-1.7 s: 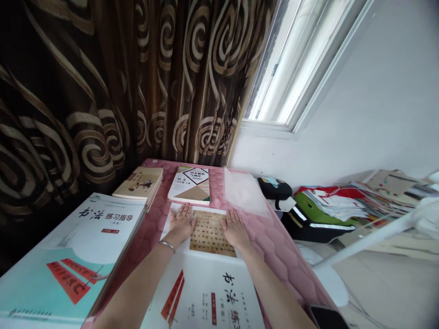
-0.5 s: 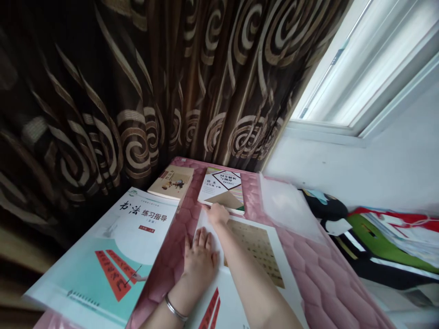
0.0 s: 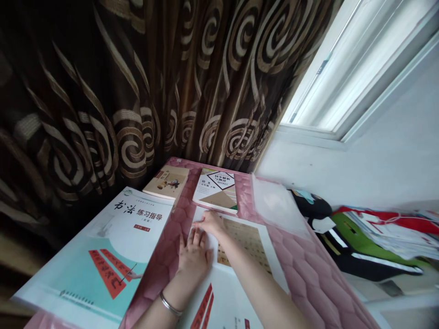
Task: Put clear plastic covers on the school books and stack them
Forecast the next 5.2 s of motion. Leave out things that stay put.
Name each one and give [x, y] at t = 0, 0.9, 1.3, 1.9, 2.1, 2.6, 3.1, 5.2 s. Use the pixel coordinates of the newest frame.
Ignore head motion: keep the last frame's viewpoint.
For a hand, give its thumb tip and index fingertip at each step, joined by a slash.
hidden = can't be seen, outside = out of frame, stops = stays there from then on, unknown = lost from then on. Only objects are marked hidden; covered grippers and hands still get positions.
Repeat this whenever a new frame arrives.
clear plastic book cover: [228, 260] [229, 260] [229, 257] [232, 269] [232, 269] [232, 269] [230, 266] hidden
left hand: [209, 247]/[206, 232] [210, 247]/[206, 231] [210, 247]/[206, 232] [206, 247]/[205, 231] [206, 247]/[206, 231] [260, 263]/[254, 243] [266, 262]/[260, 243] [266, 263]/[262, 245]
right hand: [193, 222]/[202, 221] [193, 213]/[201, 215] [200, 206]/[202, 208] [252, 243]/[248, 234] [257, 245]/[252, 235] [258, 246]/[250, 235] [266, 235]/[272, 238] unknown

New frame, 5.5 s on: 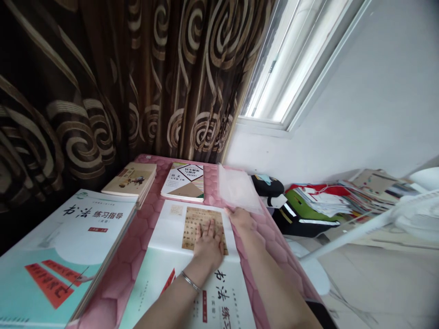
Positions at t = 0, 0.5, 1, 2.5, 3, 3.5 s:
white and teal calligraphy book: [192, 263] [194, 262] [194, 262] [193, 265] [200, 264] [202, 268]
clear plastic book cover: [193, 251] [194, 251] [194, 251] [194, 257] [200, 258] [202, 265]
left hand: [224, 242]/[222, 227] [201, 226]/[203, 214] [195, 218]/[194, 207] [172, 209]/[177, 204] [176, 209]/[179, 204] [136, 240]/[135, 242]
right hand: [227, 208]/[234, 212] [205, 218]/[206, 210] [199, 217]/[200, 207] unknown

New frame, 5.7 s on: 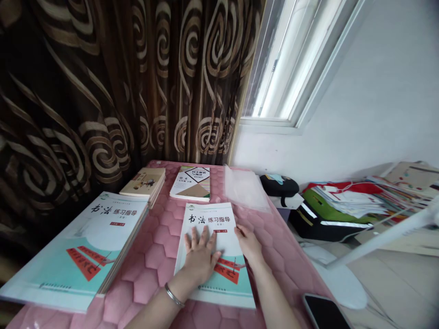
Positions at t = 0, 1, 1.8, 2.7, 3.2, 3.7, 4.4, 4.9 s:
white and teal calligraphy book: [214, 254] [198, 251] stops
clear plastic book cover: [214, 254] [198, 251] stops
left hand: [220, 252]/[215, 233] [190, 233]/[196, 222] [196, 218]/[194, 206] [184, 266]/[182, 242] [193, 254]/[188, 236] [192, 216]/[186, 205] [191, 217]/[187, 205] [195, 220]/[192, 209]
right hand: [236, 227]/[232, 224] [224, 233]/[219, 225] [222, 235]/[219, 227] [206, 246]/[202, 234] [208, 264]/[213, 244] [207, 265]/[212, 245] [195, 217]/[200, 208] [211, 217]/[216, 208]

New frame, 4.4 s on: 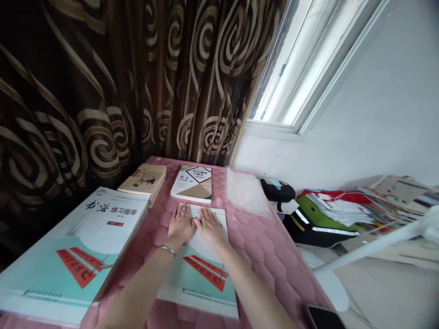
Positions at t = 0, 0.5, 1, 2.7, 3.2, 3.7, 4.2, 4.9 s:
white and teal calligraphy book: [199, 256] [199, 256] [199, 256] hidden [199, 225] [204, 253] [204, 259] [204, 259]
clear plastic book cover: [199, 256] [199, 256] [199, 256] hidden [199, 225] [205, 252] [204, 258] [201, 237]
left hand: [193, 219]/[189, 206] [197, 223]/[193, 210] [187, 267]/[185, 243] [181, 265]/[181, 244] [156, 252]/[157, 237] [148, 241]/[149, 237] [164, 225]/[172, 222] [162, 219]/[167, 219]
right hand: [197, 219]/[202, 210] [213, 220]/[218, 211] [214, 220]/[219, 211] unknown

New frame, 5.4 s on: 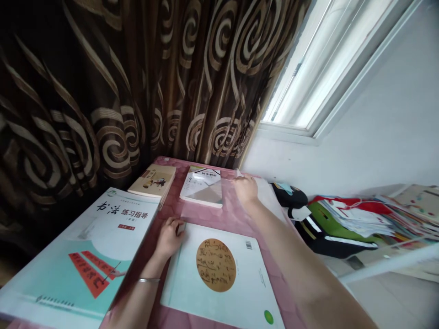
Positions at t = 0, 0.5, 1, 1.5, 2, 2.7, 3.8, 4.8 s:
clear plastic book cover: [210, 220] [207, 204] [213, 214] stops
left hand: [180, 231]/[184, 225] [180, 233]/[185, 223] [180, 232]/[185, 223] [180, 230]/[184, 222] [181, 231]/[185, 222] [203, 251]/[200, 255] unknown

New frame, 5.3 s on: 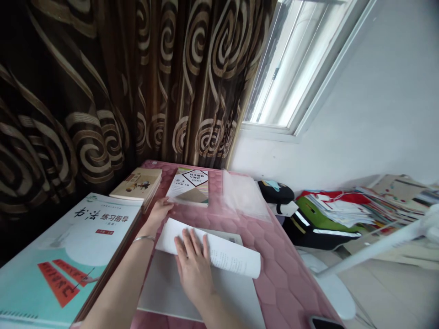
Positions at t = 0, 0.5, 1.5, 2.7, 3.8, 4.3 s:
left hand: [175, 204]/[171, 198] [168, 222]/[168, 213] [171, 227]/[170, 212] [170, 223]/[168, 212] [170, 225]/[166, 205] [170, 224]/[165, 203]
right hand: [177, 255]/[174, 238] [175, 256]/[173, 240] [176, 253]/[171, 239] [236, 230]/[241, 221] [239, 230]/[246, 216] unknown

